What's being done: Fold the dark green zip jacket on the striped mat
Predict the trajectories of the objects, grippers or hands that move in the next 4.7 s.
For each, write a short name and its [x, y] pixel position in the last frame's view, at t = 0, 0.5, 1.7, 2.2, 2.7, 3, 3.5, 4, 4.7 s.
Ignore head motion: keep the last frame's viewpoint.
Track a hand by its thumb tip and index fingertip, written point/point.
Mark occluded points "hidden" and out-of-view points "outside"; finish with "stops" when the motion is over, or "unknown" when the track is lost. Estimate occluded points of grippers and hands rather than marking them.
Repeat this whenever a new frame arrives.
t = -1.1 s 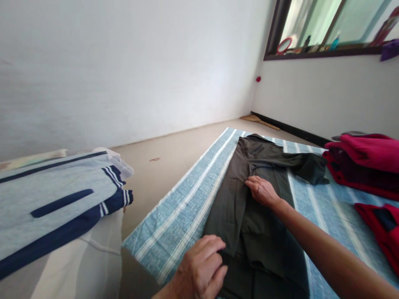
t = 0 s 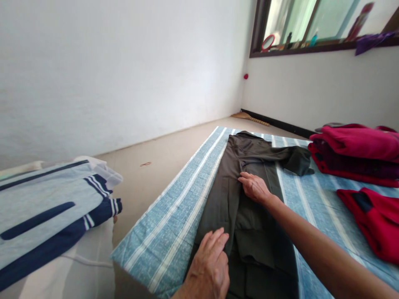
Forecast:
dark green zip jacket: [249, 198] [249, 193] [246, 187] [250, 190] [250, 188] [250, 188] [247, 185] [249, 192] [250, 193]
left hand: [222, 267]/[230, 265] [230, 188]/[226, 178] [236, 202]/[230, 187] [230, 206]/[225, 190] [224, 205]/[223, 189] [225, 205]/[224, 190] [215, 193]/[217, 187] [218, 196]/[219, 186] [219, 196]/[219, 187]
right hand: [244, 183]/[240, 184] [245, 183]/[238, 183] [232, 176]/[233, 168] [227, 186]/[229, 178] [229, 215]/[228, 206] [231, 221]/[228, 210] [248, 187]/[242, 186] [240, 198]/[239, 200] [237, 200]/[239, 201]

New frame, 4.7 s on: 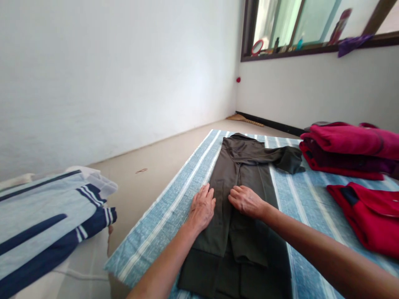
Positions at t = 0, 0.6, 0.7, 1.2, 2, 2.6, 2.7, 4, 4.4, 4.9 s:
dark green zip jacket: [244, 194] [245, 194] [246, 194] [247, 194] [243, 192] [241, 189] [241, 189] [240, 176] stops
left hand: [213, 199]/[214, 190] [215, 200]/[215, 191] [217, 201]/[217, 191] [218, 201]/[218, 192] [221, 195]/[220, 185] [222, 194]/[220, 184] [222, 194]/[220, 184] [225, 159]/[224, 158] [226, 156]/[226, 152] [228, 157]/[226, 153]
right hand: [232, 202]/[234, 203] [233, 199]/[234, 201] [235, 198]/[236, 201] [224, 230]/[226, 229] [230, 226]/[230, 218] [235, 175]/[236, 177] [235, 175]/[236, 177] [245, 166]/[238, 164] [241, 154]/[239, 154] [219, 139]/[223, 138]

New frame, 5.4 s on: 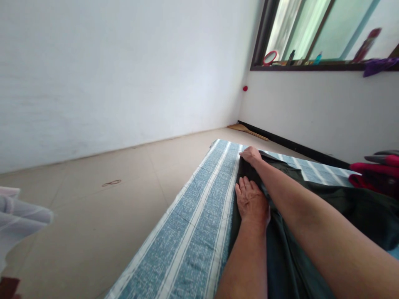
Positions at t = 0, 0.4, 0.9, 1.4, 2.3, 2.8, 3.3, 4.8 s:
dark green zip jacket: [277, 233] [274, 226] [260, 215] [254, 219] [257, 225] [254, 221] [254, 220] [264, 225]
left hand: [259, 194]/[252, 181] [257, 190]/[251, 180] [253, 186]/[248, 177] [252, 168]/[249, 164] [251, 167]/[251, 165] [253, 167]/[251, 161] [282, 217]/[277, 203] unknown

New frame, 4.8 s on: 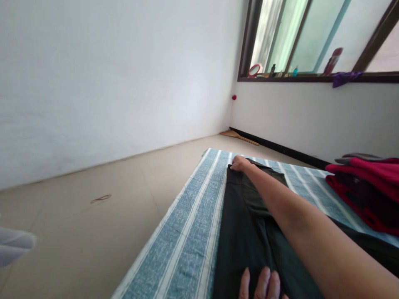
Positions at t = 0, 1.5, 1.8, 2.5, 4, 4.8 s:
dark green zip jacket: [259, 231] [259, 230] [256, 227] [251, 237] stops
right hand: [231, 164]/[233, 165] [225, 174]/[228, 173] [223, 179]/[227, 173] [303, 256]/[291, 234] outside outside

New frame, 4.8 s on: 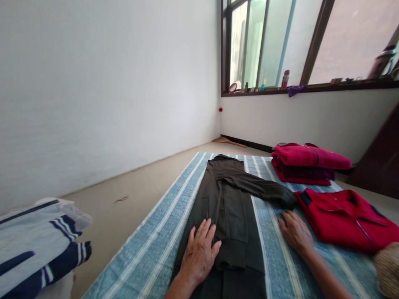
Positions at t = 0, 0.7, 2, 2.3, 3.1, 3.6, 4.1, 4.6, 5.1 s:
left hand: [216, 242]/[216, 227] [218, 245]/[217, 228] [203, 251]/[203, 236] [200, 252]/[201, 236] [200, 250]/[201, 234] [200, 250]/[201, 234] [199, 251]/[201, 234] [199, 251]/[200, 235] [210, 214]/[209, 207]
right hand: [280, 219]/[281, 215] [281, 221]/[283, 216] [283, 219]/[283, 216] [281, 219]/[282, 214] [281, 216]/[280, 214] [282, 217]/[281, 213] [281, 217]/[281, 213] [281, 217]/[281, 213] [270, 199]/[270, 200]

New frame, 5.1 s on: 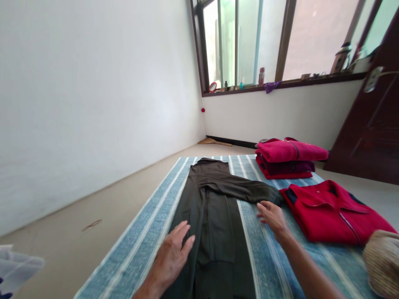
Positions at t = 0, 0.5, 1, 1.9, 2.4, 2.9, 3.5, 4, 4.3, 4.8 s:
dark green zip jacket: [213, 214] [214, 208] stops
left hand: [191, 237]/[191, 227] [205, 191]/[207, 188] [204, 188]/[206, 187] [203, 188]/[205, 189] [203, 190]/[205, 190] [203, 190]/[205, 190] [201, 187]/[205, 189] [200, 191]/[205, 188] stops
right hand: [257, 205]/[258, 205] [257, 193]/[256, 196] [260, 191]/[257, 196] [262, 190]/[258, 195] [261, 190]/[258, 195] [261, 190]/[257, 196] [262, 189]/[258, 195] [267, 188]/[260, 188] [269, 188]/[261, 184] [269, 189]/[262, 183]

